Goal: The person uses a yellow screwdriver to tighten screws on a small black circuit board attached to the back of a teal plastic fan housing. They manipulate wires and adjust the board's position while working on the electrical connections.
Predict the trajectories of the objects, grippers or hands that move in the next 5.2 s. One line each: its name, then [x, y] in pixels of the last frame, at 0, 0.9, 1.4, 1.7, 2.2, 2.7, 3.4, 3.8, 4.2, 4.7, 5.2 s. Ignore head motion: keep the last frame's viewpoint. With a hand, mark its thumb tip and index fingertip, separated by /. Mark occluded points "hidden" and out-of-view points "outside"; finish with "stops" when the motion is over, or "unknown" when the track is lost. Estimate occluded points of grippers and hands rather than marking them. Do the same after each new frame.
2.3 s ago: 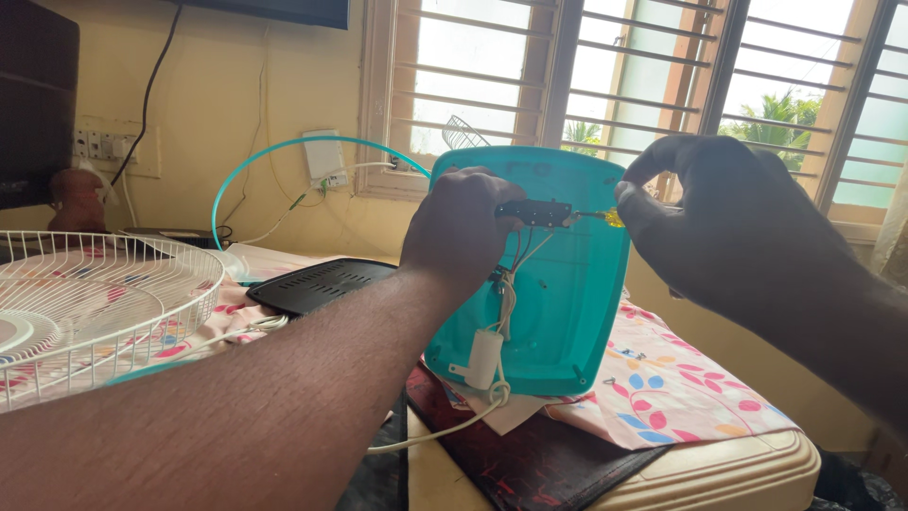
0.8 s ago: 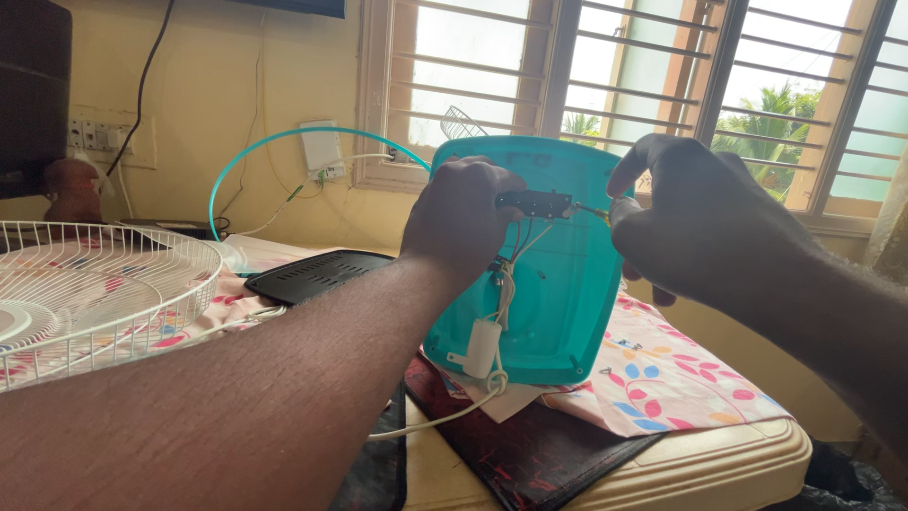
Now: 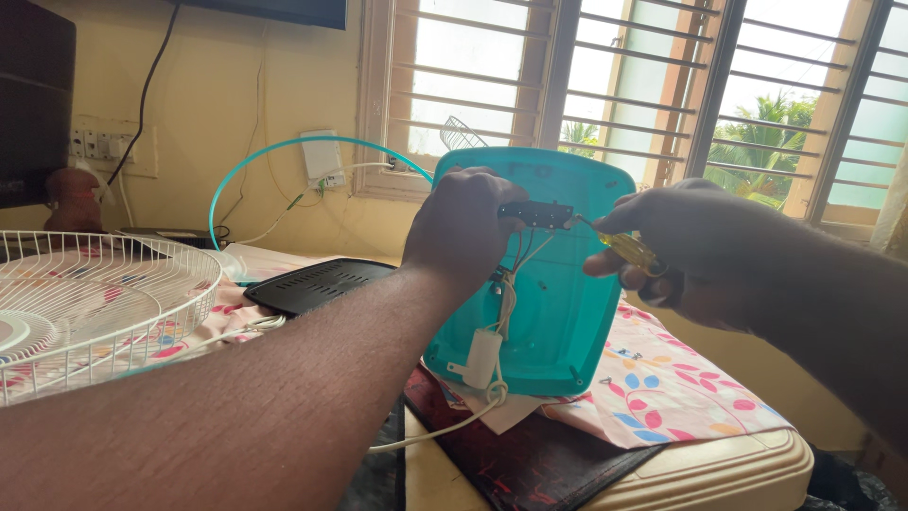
yellow screwdriver: [621, 246] [662, 228] [653, 215] [650, 217] [647, 218] [624, 218] [621, 234] [611, 228] [627, 253] [622, 239] [640, 257]
right hand: [609, 221]/[615, 225] [639, 253]/[619, 232] [630, 232]/[619, 221] [615, 231]/[610, 218] [610, 232]/[607, 221] [639, 198]/[625, 205] [644, 228]/[636, 215] [620, 242]/[645, 217] [611, 227]/[619, 223] [609, 216]/[592, 233] [634, 220]/[603, 245]

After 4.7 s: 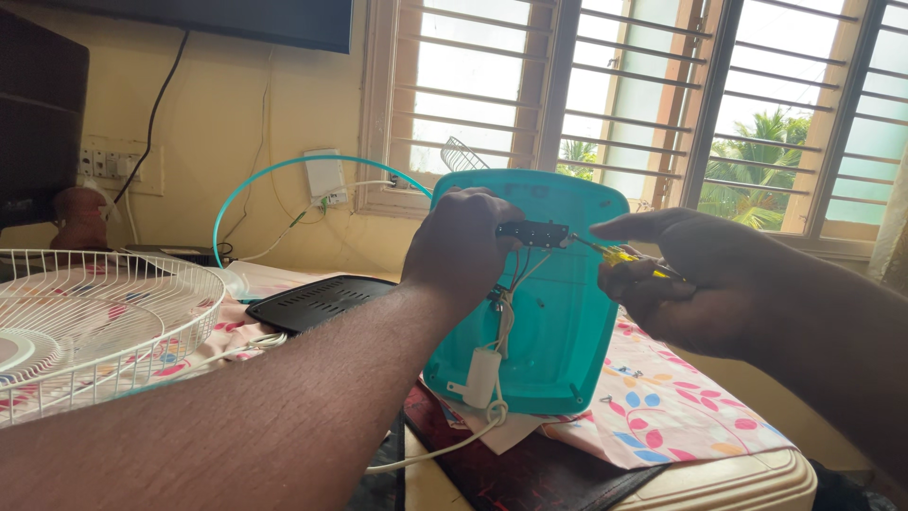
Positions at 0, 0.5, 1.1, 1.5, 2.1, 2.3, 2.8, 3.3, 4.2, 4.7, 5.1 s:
yellow screwdriver: [619, 257] [636, 275] [634, 281] [664, 242] [637, 241] [637, 241] [632, 254] [635, 250] [621, 236] [611, 229] [625, 223]
right hand: [605, 235]/[589, 252] [630, 239]/[600, 263] [655, 287]/[635, 278] [644, 253]/[655, 245] [604, 249]/[633, 244] [607, 248]/[636, 243] [607, 266]/[621, 243] [611, 271]/[628, 240] [598, 242]/[619, 232] [610, 200]/[620, 211] [600, 223]/[609, 222]

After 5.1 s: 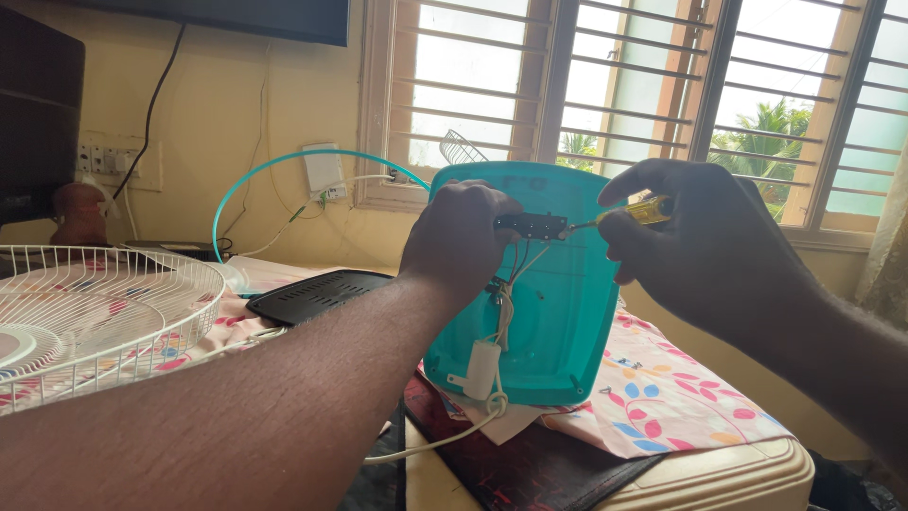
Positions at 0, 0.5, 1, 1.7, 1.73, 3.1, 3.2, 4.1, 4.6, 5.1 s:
yellow screwdriver: [624, 214] [616, 221] [611, 227] [607, 248] [608, 249] [625, 267] [619, 261] [611, 253] [628, 258] [622, 264]
right hand: [599, 214]/[609, 213] [612, 207]/[597, 211] [627, 214]/[613, 211] [633, 238]/[629, 234] [631, 239]/[623, 237] [601, 252]/[603, 271] [600, 243]/[602, 261] [597, 232]/[598, 256] [623, 229]/[594, 239] [612, 243]/[596, 261]

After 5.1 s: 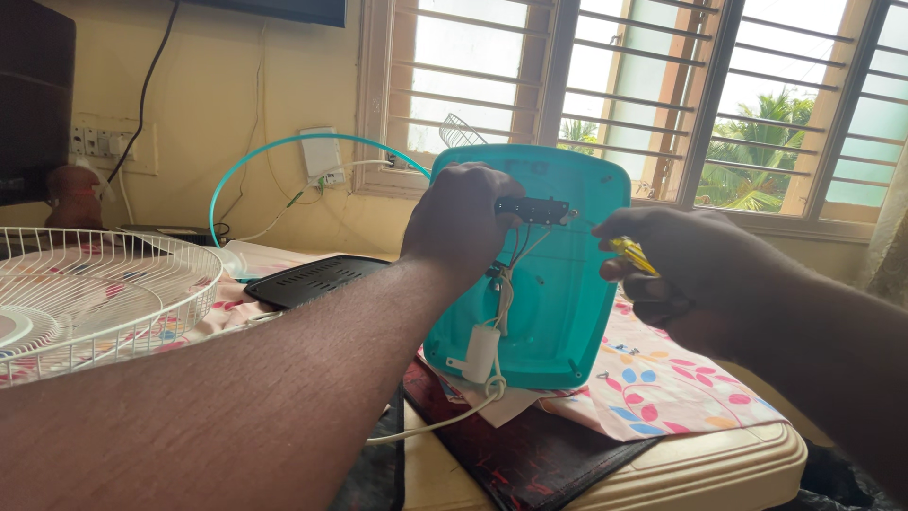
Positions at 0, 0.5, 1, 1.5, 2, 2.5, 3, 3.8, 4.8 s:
yellow screwdriver: [626, 250] [609, 227] [601, 224] [603, 235] [638, 250] [625, 242] [664, 227] [636, 225] [628, 212]
right hand: [616, 228]/[599, 247] [613, 232]/[626, 236] [599, 233]/[620, 242] [613, 220]/[603, 234] [643, 220]/[605, 209] [598, 212]/[599, 237] [674, 209]/[659, 230] [615, 244]/[620, 214] [614, 228]/[622, 203]

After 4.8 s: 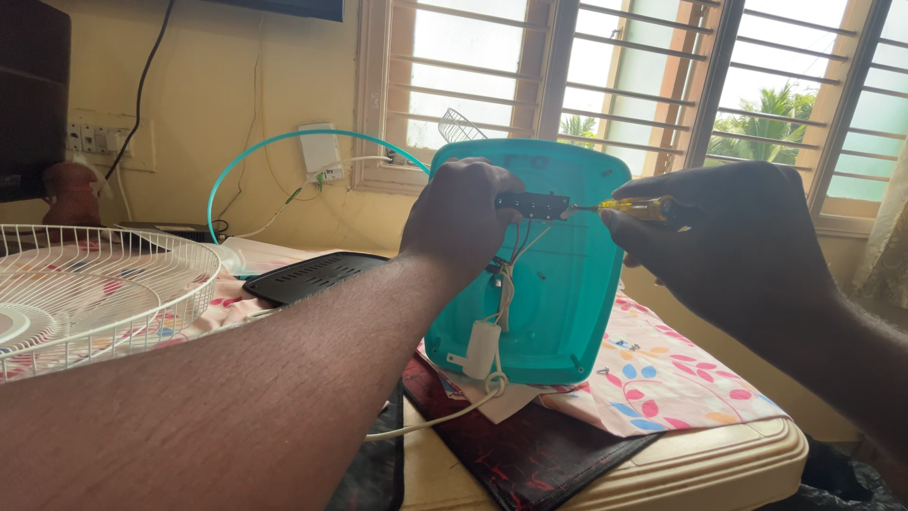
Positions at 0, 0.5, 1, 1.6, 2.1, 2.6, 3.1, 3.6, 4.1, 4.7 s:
yellow screwdriver: [627, 207] [627, 209] [626, 209] [623, 208] [618, 219] [631, 250] [604, 224] [621, 221] [620, 227] [626, 255]
left hand: [516, 215]/[520, 192] [517, 215]/[519, 193] [518, 214]/[522, 191] [517, 215]/[521, 190] [516, 215]/[520, 189] [519, 215]/[520, 187] [516, 215]/[518, 192] [511, 214]/[515, 193] [515, 214]/[510, 176] [496, 203]/[472, 166]
right hand: [612, 223]/[621, 198] [613, 225]/[623, 200] [614, 220]/[619, 203] [600, 218]/[619, 210] [629, 202]/[622, 249] [629, 215]/[602, 229] [606, 239]/[623, 270] [630, 210]/[596, 220] [612, 217]/[612, 206] [633, 243]/[615, 258]

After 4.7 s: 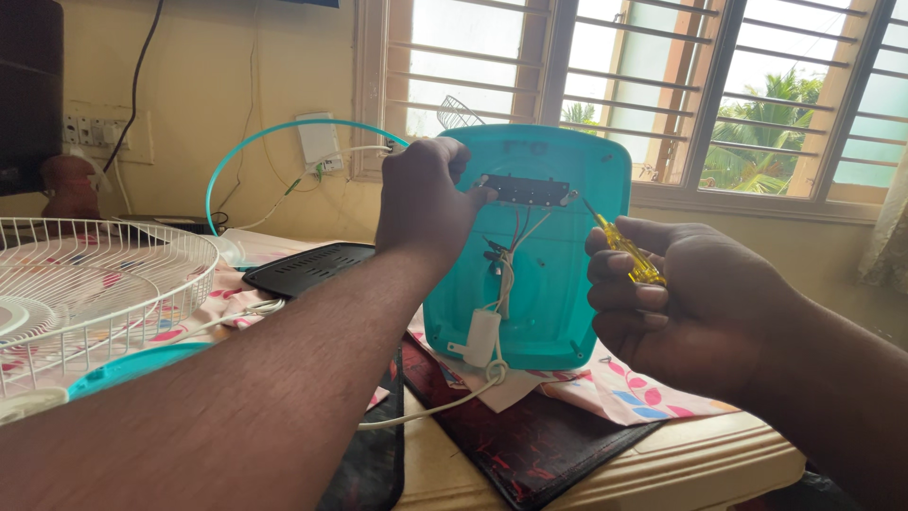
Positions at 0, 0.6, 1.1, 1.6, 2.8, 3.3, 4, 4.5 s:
yellow screwdriver: [621, 244] [486, 348] [475, 367] [473, 371] [526, 332] [568, 319] [579, 222] [572, 224]
small metal screw: hidden [315, 400] [315, 400] hidden [371, 290] [421, 239] [480, 179] [480, 180]
left hand: [491, 193]/[466, 155] [240, 275]/[230, 256] [249, 280]/[268, 256] [331, 405]/[315, 387] [384, 292]/[369, 283] [428, 254]/[419, 248] [470, 179]/[460, 177] [478, 182]/[466, 191]
right hand: [629, 232]/[610, 247] [473, 321]/[458, 354] [454, 341]/[438, 382] [459, 351]/[443, 384] [546, 328]/[534, 346] [580, 315]/[577, 342] [598, 224]/[591, 250] [593, 224]/[598, 249]

